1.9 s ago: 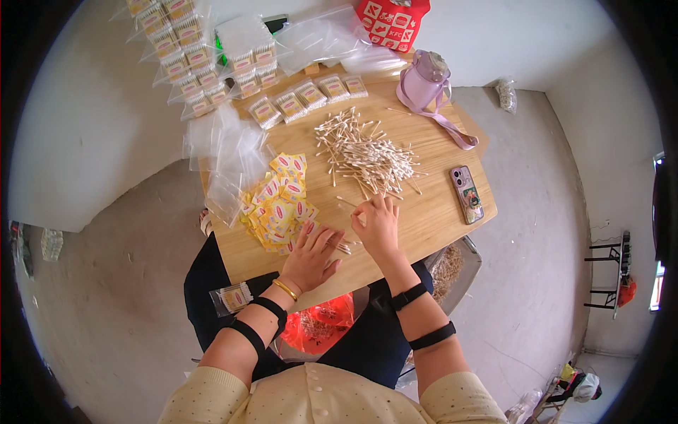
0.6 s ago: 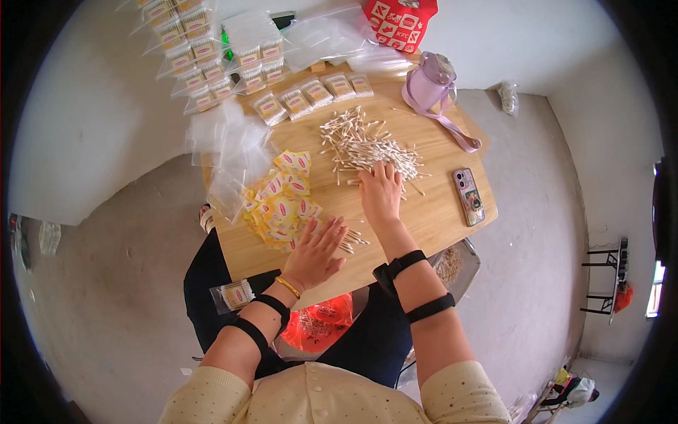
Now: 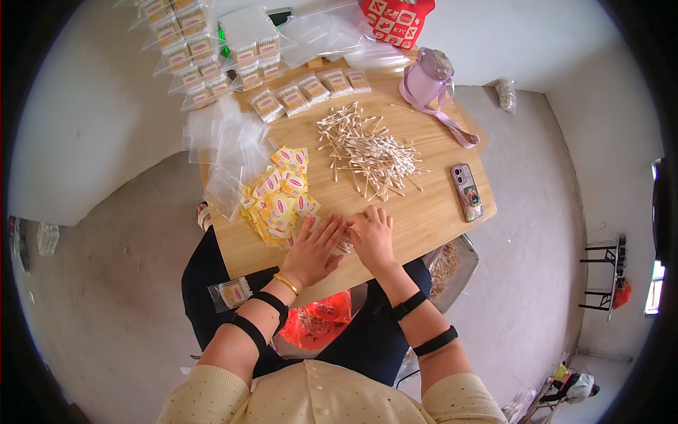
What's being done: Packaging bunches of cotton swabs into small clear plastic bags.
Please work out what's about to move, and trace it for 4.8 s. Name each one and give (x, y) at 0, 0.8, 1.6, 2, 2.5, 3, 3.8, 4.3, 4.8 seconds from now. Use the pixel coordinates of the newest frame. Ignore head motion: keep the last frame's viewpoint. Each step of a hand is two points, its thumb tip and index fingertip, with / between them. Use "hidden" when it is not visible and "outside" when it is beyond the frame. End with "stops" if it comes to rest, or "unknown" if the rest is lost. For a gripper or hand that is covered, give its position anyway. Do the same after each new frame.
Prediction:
left hand: (342, 257)/(343, 223) (341, 256)/(340, 219) (350, 255)/(346, 218) (343, 256)/(343, 223) (344, 256)/(342, 222) (346, 264)/(339, 228) (340, 265)/(324, 225) (342, 263)/(338, 225) (342, 261)/(335, 222)
right hand: (350, 228)/(353, 225) (358, 214)/(357, 208) (355, 264)/(373, 237) (341, 262)/(364, 234) (344, 262)/(366, 231) (344, 264)/(359, 228) (329, 255)/(350, 223) (352, 265)/(378, 232) (343, 272)/(372, 240)

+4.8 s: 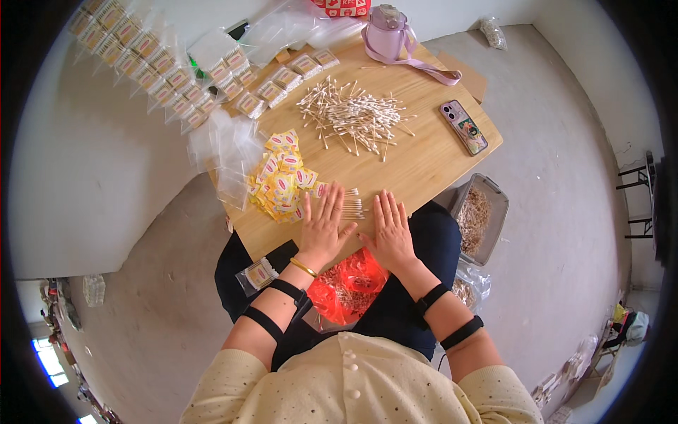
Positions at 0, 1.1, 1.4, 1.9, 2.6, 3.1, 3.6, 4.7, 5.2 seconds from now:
left hand: (354, 223)/(338, 188) (340, 221)/(320, 188) (336, 216)/(316, 183) (338, 239)/(318, 207) (335, 243)/(321, 214) stops
right hand: (360, 235)/(379, 196) (341, 230)/(358, 191) unknown

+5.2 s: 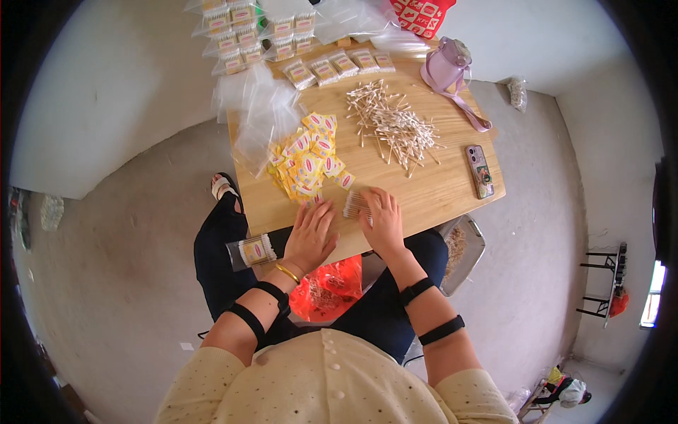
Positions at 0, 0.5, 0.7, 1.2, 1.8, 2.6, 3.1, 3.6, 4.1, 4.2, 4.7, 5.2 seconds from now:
bunch of cotton swabs: (356, 206) (362, 211) (361, 211) (359, 210) (358, 215) (343, 213) (309, 232) (285, 239) (276, 242) (279, 241) (272, 243) hidden
left hand: (337, 237)/(333, 210) (360, 231)/(359, 194) (359, 231)/(357, 195) (358, 227)/(357, 193) (360, 225)/(357, 195) (347, 232)/(329, 193) (221, 238)/(232, 237) (237, 228)/(250, 243) (233, 231)/(246, 247) (230, 232)/(242, 247) (241, 230)/(244, 239) (236, 229)/(234, 224)
right hand: (363, 214)/(365, 193) (360, 229)/(377, 195) (357, 231)/(375, 196) (354, 226)/(373, 190) (353, 236)/(379, 203) (339, 228)/(357, 196) (310, 243)/(322, 209) (289, 251)/(290, 217) (271, 262)/(282, 220) (280, 259)/(293, 218) (268, 264)/(281, 221) (367, 187)/(375, 181)

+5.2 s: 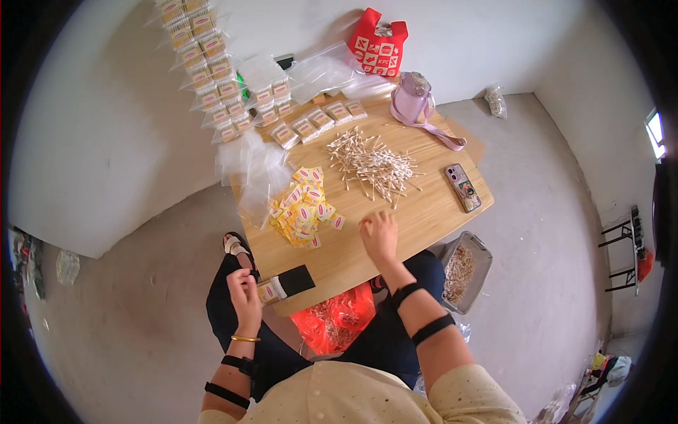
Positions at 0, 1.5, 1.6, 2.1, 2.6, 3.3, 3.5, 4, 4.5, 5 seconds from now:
bunch of cotton swabs: hidden (356, 228) (356, 228) (355, 235) (356, 237) (350, 240) (350, 241) (349, 243) stops
left hand: (248, 276)/(246, 273) (336, 280)/(335, 259) (348, 267)/(347, 238) (357, 269)/(355, 238) (360, 261)/(355, 232) (349, 232)/(341, 223) (343, 229)/(339, 224) (344, 248)/(342, 243) (348, 248)/(347, 233) (347, 239)/(343, 226)
right hand: (360, 225)/(366, 219) (367, 222)/(368, 213) (371, 209)/(374, 200) (368, 200)/(372, 198) (364, 205)/(368, 204) (379, 228)/(383, 227) (380, 224)/(383, 223) (376, 218)/(378, 217) (388, 210)/(391, 208) (400, 221)/(404, 218)

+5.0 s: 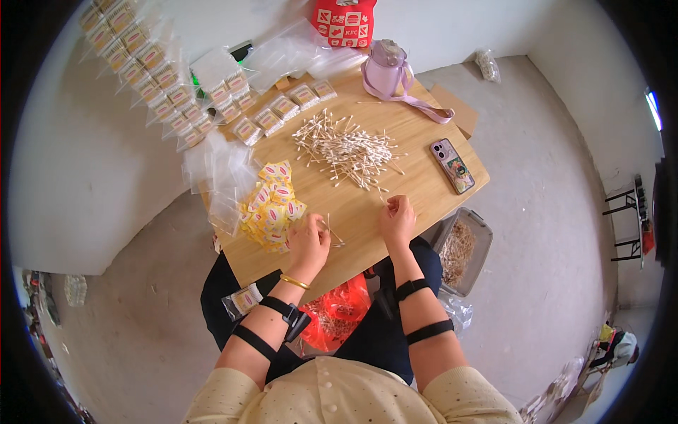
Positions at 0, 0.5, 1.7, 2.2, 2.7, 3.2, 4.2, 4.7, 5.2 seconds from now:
bunch of cotton swabs: (335, 237) (330, 239) (343, 238) (341, 240) (341, 238) (350, 227) (342, 231) stops
left hand: (327, 233)/(321, 220) (325, 251)/(323, 221) (335, 257)/(332, 226) (333, 258)/(330, 228) (334, 257)/(329, 229) (348, 236)/(348, 203) (340, 239)/(338, 214) (330, 244)/(328, 219) (328, 222)/(327, 219)
right hand: (385, 208)/(389, 204) (339, 226)/(333, 218) (348, 178)/(349, 174) (345, 184)/(348, 183) (361, 221)/(367, 218) (363, 224)/(370, 222) (385, 219)/(390, 217) (362, 212)/(360, 208) (361, 219)/(357, 216)

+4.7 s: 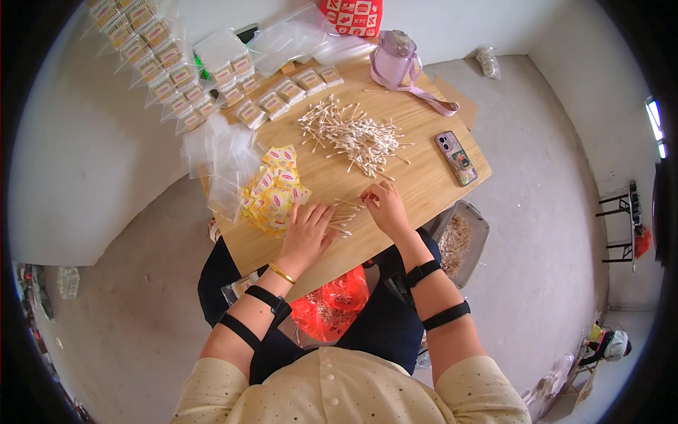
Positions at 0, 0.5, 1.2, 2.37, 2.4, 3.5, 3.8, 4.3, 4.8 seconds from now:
left hand: (334, 231)/(332, 206) (331, 210)/(330, 207) (326, 238)/(321, 235) (303, 291)/(312, 299) (304, 289)/(313, 297) (335, 256)/(324, 221) (334, 254)/(325, 220) stops
right hand: (366, 200)/(364, 196) (365, 207)/(361, 204) (346, 229)/(346, 222) (338, 297)/(335, 295) (339, 295)/(337, 293) (341, 226)/(343, 217) (349, 222)/(350, 217) (357, 220)/(359, 216) (364, 219)/(366, 216)

